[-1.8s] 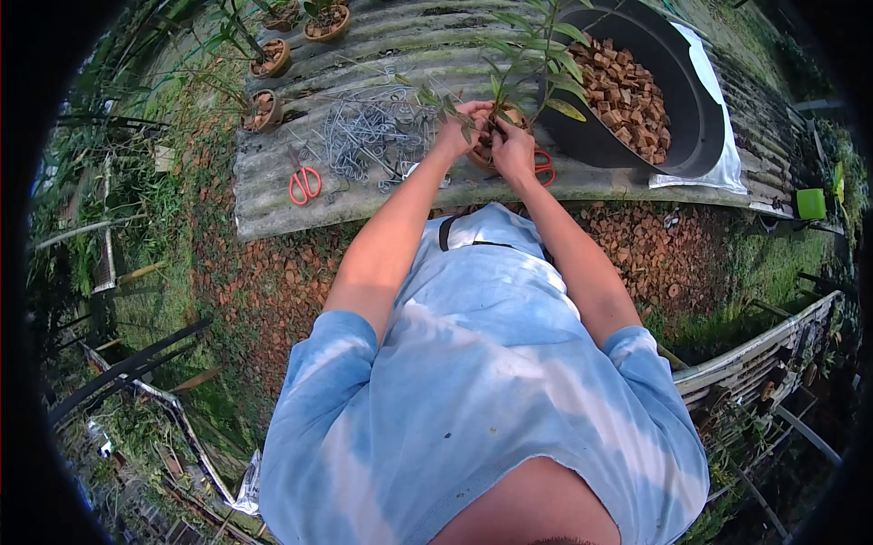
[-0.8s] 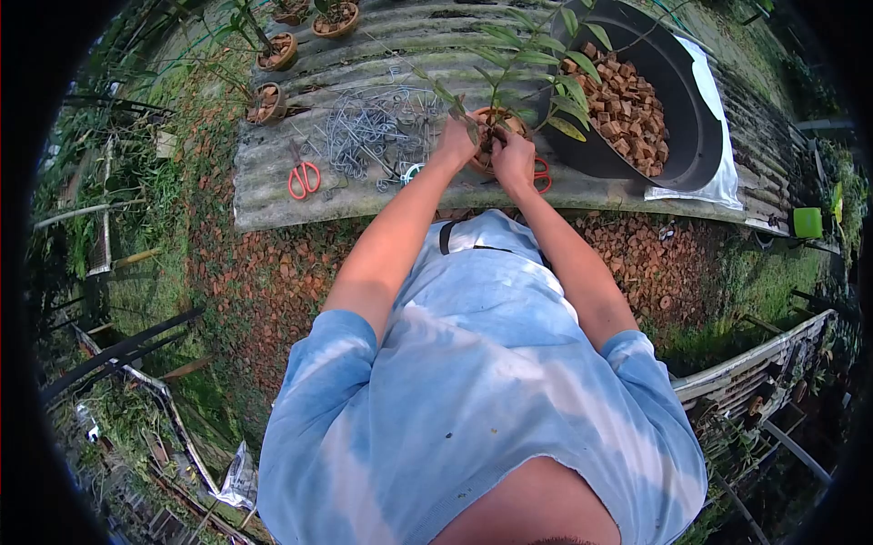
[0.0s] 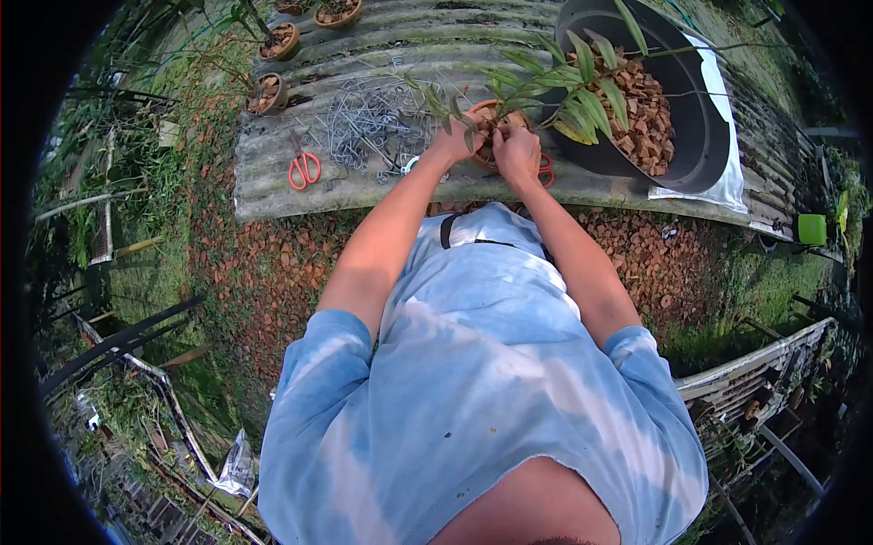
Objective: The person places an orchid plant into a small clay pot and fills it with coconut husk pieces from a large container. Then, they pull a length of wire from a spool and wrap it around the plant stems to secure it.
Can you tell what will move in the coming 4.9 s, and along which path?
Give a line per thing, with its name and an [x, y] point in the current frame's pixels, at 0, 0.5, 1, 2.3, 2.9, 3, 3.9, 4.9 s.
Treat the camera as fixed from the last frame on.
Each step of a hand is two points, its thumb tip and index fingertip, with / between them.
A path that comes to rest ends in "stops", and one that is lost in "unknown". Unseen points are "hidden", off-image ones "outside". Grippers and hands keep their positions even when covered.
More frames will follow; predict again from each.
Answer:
left hand: [482, 134]/[476, 134] [485, 137]/[481, 136] [487, 136]/[483, 137] [476, 138]/[491, 138] [482, 130]/[492, 124] [482, 129]/[495, 119] [491, 134]/[494, 127] [492, 135]/[487, 123]

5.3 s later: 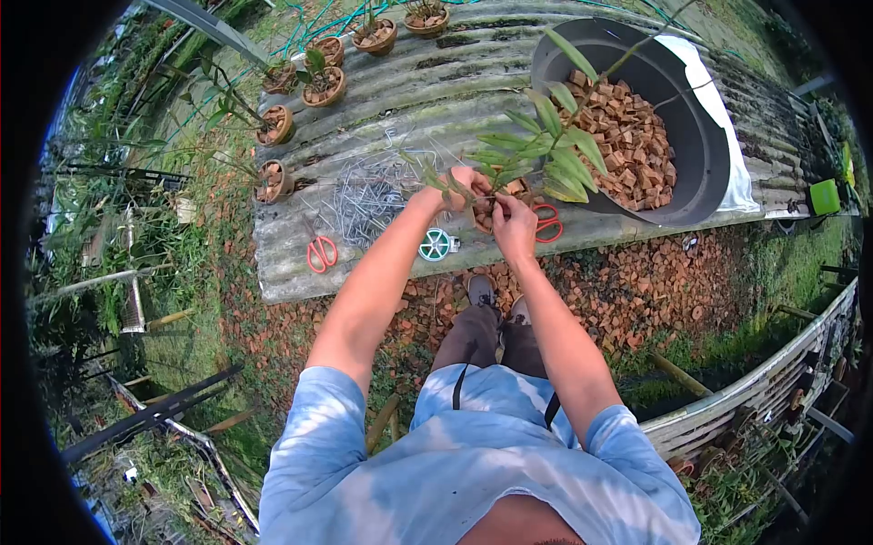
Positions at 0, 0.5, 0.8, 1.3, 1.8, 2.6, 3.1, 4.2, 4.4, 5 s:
green leafy orchid plant: [513, 159] [511, 159] [487, 150] [498, 157] [500, 156] [503, 155] [501, 156] [495, 153] [493, 154] [487, 150]

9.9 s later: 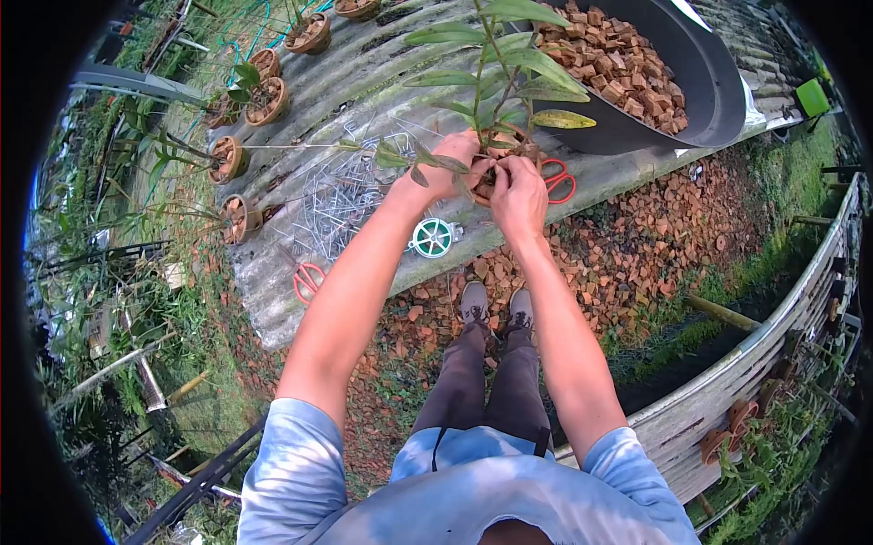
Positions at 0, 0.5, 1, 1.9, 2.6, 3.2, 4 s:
right hand: [502, 167]/[502, 164] [506, 174]/[501, 161] [514, 179]/[502, 164] [514, 184]/[503, 169] [509, 182]/[502, 163] [504, 170]/[496, 153] [505, 172]/[503, 163]

